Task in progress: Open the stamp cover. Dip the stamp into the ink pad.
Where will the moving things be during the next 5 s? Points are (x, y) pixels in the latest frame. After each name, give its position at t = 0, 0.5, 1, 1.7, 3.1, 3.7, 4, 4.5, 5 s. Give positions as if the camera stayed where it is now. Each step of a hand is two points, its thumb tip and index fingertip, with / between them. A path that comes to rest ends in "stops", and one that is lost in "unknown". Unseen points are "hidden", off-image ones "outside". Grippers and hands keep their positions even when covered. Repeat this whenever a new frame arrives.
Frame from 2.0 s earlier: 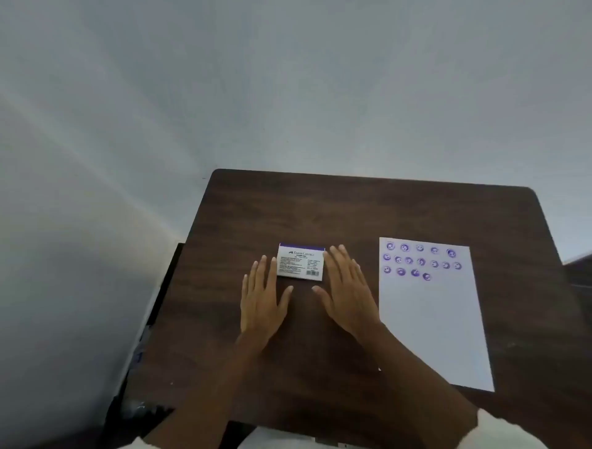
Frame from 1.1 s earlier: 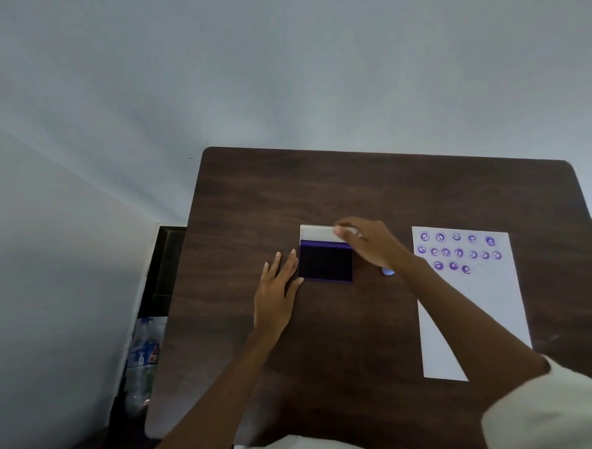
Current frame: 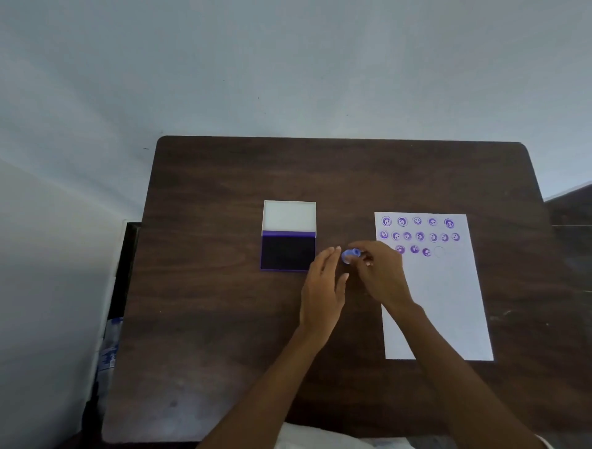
small blue stamp: (352, 254) (365, 256) (394, 247) (324, 246) (288, 250) (306, 241) (306, 244) (309, 245) (306, 261)
round blue stamp cover: (347, 258) (356, 262) (355, 247) hidden (355, 248) stops
left hand: (347, 271)/(337, 247) (358, 264)/(351, 257) (360, 250)/(350, 240) (251, 255)/(239, 238) (276, 270)/(259, 243) stops
right hand: (349, 253)/(351, 249) (369, 255)/(367, 248) (399, 251)/(395, 239) (321, 244)/(321, 242) (287, 257)/(285, 245) (302, 253)/(304, 241) (304, 258)/(304, 240) (306, 256)/(307, 245) (301, 270)/(303, 257)

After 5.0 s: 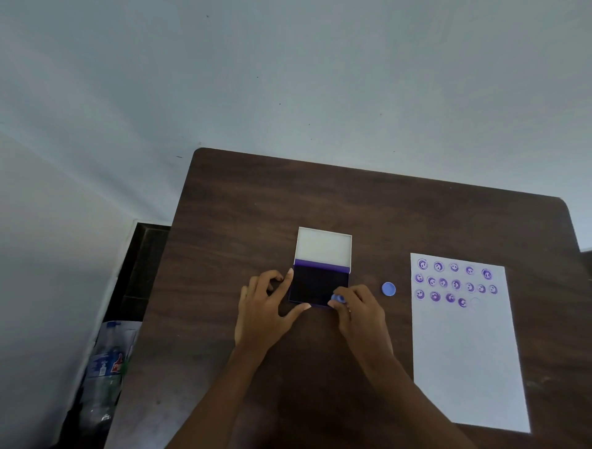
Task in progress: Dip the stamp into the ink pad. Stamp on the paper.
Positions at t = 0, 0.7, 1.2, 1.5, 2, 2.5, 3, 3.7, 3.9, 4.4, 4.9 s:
small blue stamp: (339, 298) (341, 299) (499, 330) (495, 309) (484, 305) (484, 305) (485, 304) (480, 304) (477, 302) (480, 304) (532, 308)
left hand: (305, 305)/(289, 271) (308, 305)/(289, 274) (405, 358)/(397, 325) (420, 365)/(409, 327) stops
right hand: (332, 308)/(335, 293) (335, 305)/(336, 289) (491, 331)/(495, 326) (490, 313)/(494, 304) (476, 311)/(482, 300) (477, 311)/(481, 301) (479, 308)/(483, 300) (476, 310)/(482, 301) (479, 310)/(480, 301) (477, 310)/(479, 303) (526, 304)/(525, 302)

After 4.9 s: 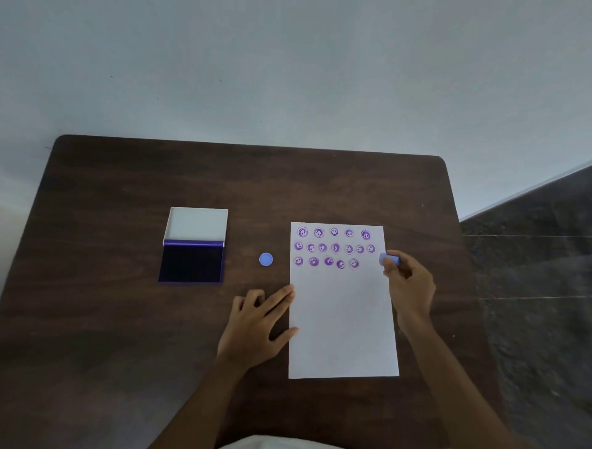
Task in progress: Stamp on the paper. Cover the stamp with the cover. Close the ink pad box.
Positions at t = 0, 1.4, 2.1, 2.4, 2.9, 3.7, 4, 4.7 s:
purple ink pad box with white hinged lid: (193, 244) (193, 244) (193, 244) (193, 244) (194, 245) (186, 267) (188, 266) (184, 270)
small blue stamp: (388, 259) (269, 255) stops
left hand: (295, 327)/(290, 292) (269, 258)/(242, 233) (267, 261)/(241, 229) (231, 256)/(222, 227) (153, 235)/(150, 223) (135, 265)/(151, 252) (144, 280)/(150, 264) (150, 282)/(144, 260)
right hand: (385, 257)/(385, 255) (264, 264)/(274, 258) (260, 267)/(265, 258) (263, 260)/(268, 233) (217, 236)/(226, 223) (224, 274)/(227, 255) (220, 298)/(225, 266) (212, 294)/(217, 263)

